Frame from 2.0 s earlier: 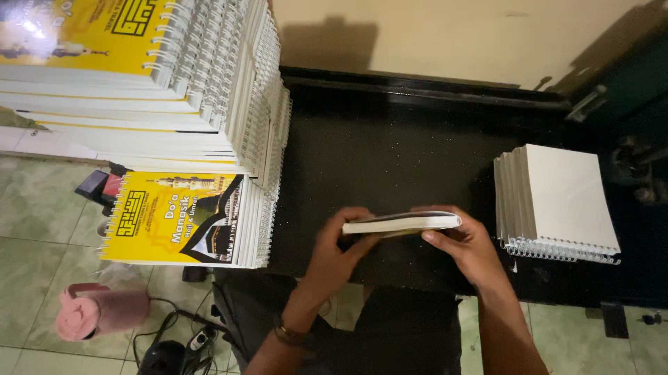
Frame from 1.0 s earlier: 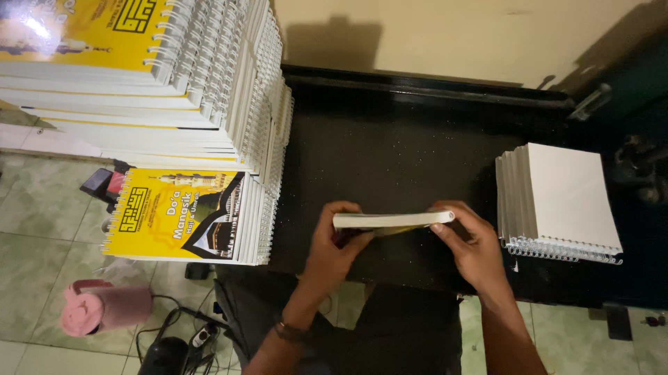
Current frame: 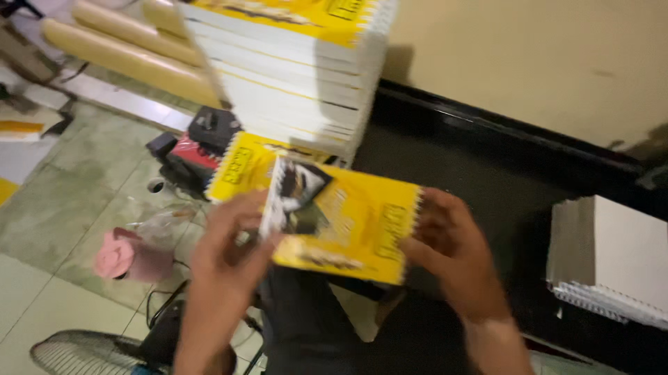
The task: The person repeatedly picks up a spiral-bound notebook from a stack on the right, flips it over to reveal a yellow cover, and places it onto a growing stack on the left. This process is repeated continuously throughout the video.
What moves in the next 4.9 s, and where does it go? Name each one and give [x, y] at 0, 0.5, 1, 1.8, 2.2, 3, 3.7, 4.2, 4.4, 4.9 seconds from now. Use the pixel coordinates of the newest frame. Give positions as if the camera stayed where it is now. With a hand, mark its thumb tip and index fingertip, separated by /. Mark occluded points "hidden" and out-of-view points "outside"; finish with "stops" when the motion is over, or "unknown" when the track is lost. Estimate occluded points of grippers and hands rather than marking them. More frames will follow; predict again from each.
spiral notebook with yellow cover: [342, 221] [274, 179] [274, 178] [257, 175] stops
spiral notebook with yellow cover: [634, 255] [634, 255] [634, 255] [634, 255] [637, 256] [505, 264] [466, 249] [470, 253] [464, 252] [458, 230]
left hand: [281, 233]/[275, 196] [191, 181]/[182, 157] [216, 200]/[204, 180] [392, 287]/[399, 276] [451, 271]/[459, 260] [506, 270]/[510, 241] [460, 239]/[468, 226] [460, 243]/[468, 233] [453, 240]/[463, 230] [435, 231]/[435, 210]
right hand: [403, 242]/[414, 197] [312, 189]/[339, 164] [311, 190]/[338, 165] [579, 291]/[578, 278] [629, 317]/[640, 301] [566, 282]/[556, 256] [513, 253]/[501, 230] [502, 267]/[499, 227] [495, 254]/[494, 228] [492, 185]/[485, 192]

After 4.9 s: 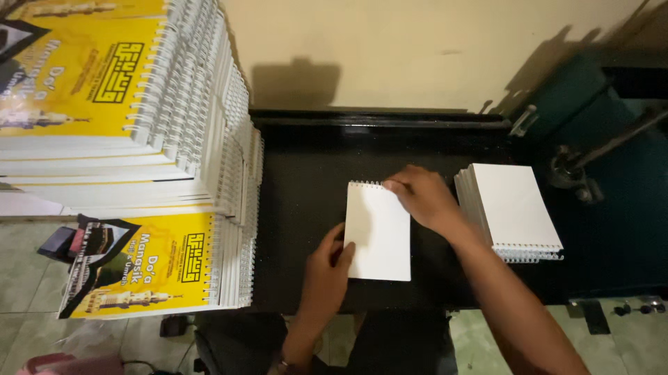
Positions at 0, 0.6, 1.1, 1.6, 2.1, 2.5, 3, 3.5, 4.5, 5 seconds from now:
spiral notebook with yellow cover: [378, 231] [365, 234] [371, 179] [370, 162] [371, 167] stops
left hand: [350, 245]/[347, 223] [353, 278]/[329, 230] [367, 215]/[346, 177] [368, 195]/[330, 151] [366, 193]/[339, 157] [366, 194]/[342, 161] [368, 195]/[345, 163] [368, 194]/[342, 160] stops
right hand: [388, 183]/[386, 190] [389, 253]/[402, 228] [377, 220]/[398, 181] [377, 198]/[397, 167] [381, 195]/[398, 168] stops

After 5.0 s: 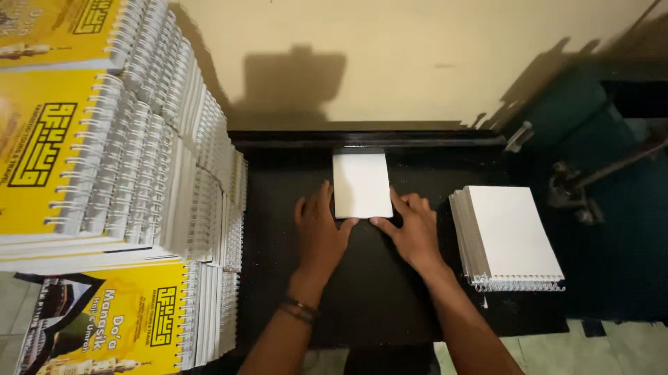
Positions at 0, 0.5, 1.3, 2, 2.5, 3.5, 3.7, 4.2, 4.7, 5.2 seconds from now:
spiral notebook with yellow cover: [362, 184] [361, 184] [377, 275] [346, 255] [323, 260] [356, 264] [353, 269] [362, 261] [307, 298] [135, 288]
left hand: [354, 217]/[326, 181] [361, 217]/[325, 187] [353, 279]/[353, 264] [339, 293]/[332, 275] [318, 296]/[305, 267] [323, 286]/[318, 268] [332, 290]/[318, 267] [320, 290]/[315, 265] outside/[198, 320] outside
right hand: [373, 219]/[390, 189] [373, 221]/[388, 193] [401, 284]/[408, 244] [359, 304]/[377, 240] [434, 231]/[424, 224] [395, 273]/[395, 256] [394, 272]/[391, 257] [396, 267]/[398, 250] [353, 296]/[350, 275] [142, 321]/[174, 274]

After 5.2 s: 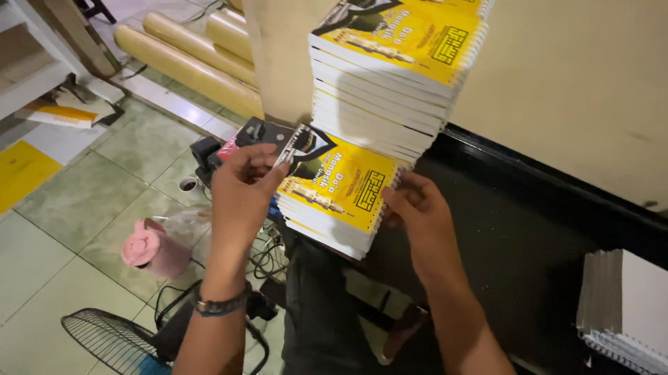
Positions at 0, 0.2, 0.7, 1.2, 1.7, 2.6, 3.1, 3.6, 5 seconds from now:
spiral notebook with yellow cover: [338, 180] [337, 184] [336, 184] [333, 185] [335, 185] [329, 185] [320, 184] stops
spiral notebook with yellow cover: [647, 302] [647, 302] [647, 302] [647, 302] [647, 302] [647, 302] [647, 302] [660, 315] [498, 292]
left hand: [287, 168]/[276, 147] [288, 170]/[276, 155] [288, 201]/[277, 172] [288, 202]/[277, 174] [286, 195]/[277, 166] [288, 150]/[305, 141] [468, 317]/[476, 307] [640, 305]/[609, 293] [502, 278]/[507, 268]
right hand: [385, 190]/[395, 178] [381, 190]/[394, 178] [353, 241]/[398, 187] [358, 234]/[397, 188] [374, 225]/[404, 185] [389, 213]/[404, 200] [653, 361]/[659, 344] [663, 372]/outside [548, 299]/[545, 258]

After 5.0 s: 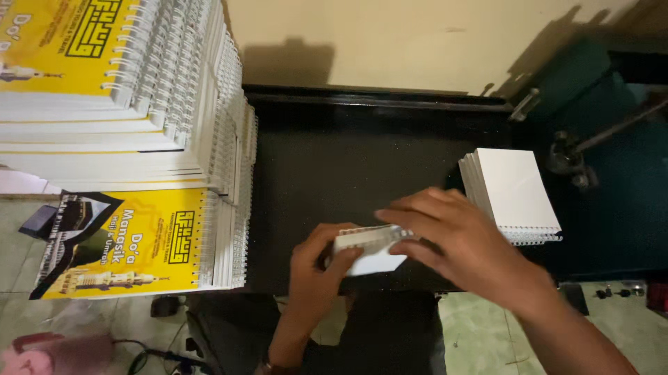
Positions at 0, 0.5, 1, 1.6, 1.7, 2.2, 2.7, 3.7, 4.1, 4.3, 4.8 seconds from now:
spiral notebook with yellow cover: [372, 249] [380, 244] [385, 210] [378, 202] [375, 203] [375, 161] [372, 144] stops
left hand: [356, 246]/[359, 231] [374, 250]/[380, 233] [357, 235]/[345, 204] [372, 240]/[343, 203] [373, 249]/[337, 202] [368, 199]/[347, 157] [369, 174]/[345, 138] stops
right hand: [397, 250]/[379, 212] [407, 250]/[397, 224] [405, 165]/[402, 157] [402, 206]/[406, 195] [402, 210]/[404, 197] [383, 201]/[404, 165] [380, 178]/[398, 145] stops

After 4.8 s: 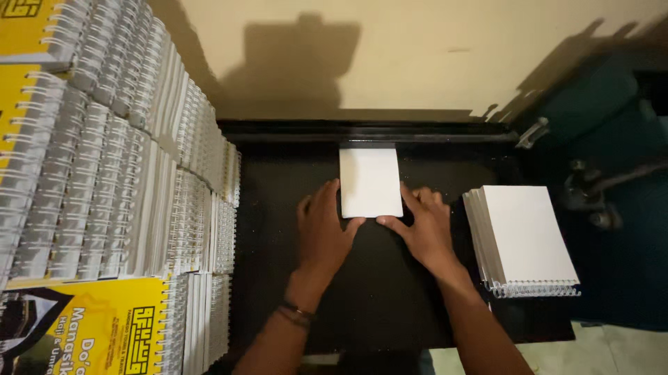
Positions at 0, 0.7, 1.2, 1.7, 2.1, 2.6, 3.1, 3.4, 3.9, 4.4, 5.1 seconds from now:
spiral notebook with yellow cover: [371, 181] [371, 178] [371, 181] [367, 228] [377, 265] [382, 264] [353, 274] [351, 275] [347, 278] [355, 285] [351, 283]
left hand: [361, 217]/[337, 181] [361, 216]/[336, 179] [363, 217]/[337, 181] [345, 230]/[319, 208] [346, 251]/[338, 230] [379, 326]/[347, 281] [345, 303]/[333, 268] [339, 310]/[330, 276] [314, 316]/[304, 275] [333, 306]/[328, 292] [326, 298]/[312, 277]
right hand: [381, 218]/[399, 181] [380, 215]/[399, 181] [380, 217]/[398, 181] [397, 226]/[403, 217] [407, 256]/[423, 228] [398, 285]/[392, 260] [360, 310]/[390, 235] [405, 260]/[401, 237] [397, 277]/[396, 248] [391, 285]/[394, 257] [393, 280]/[392, 268]

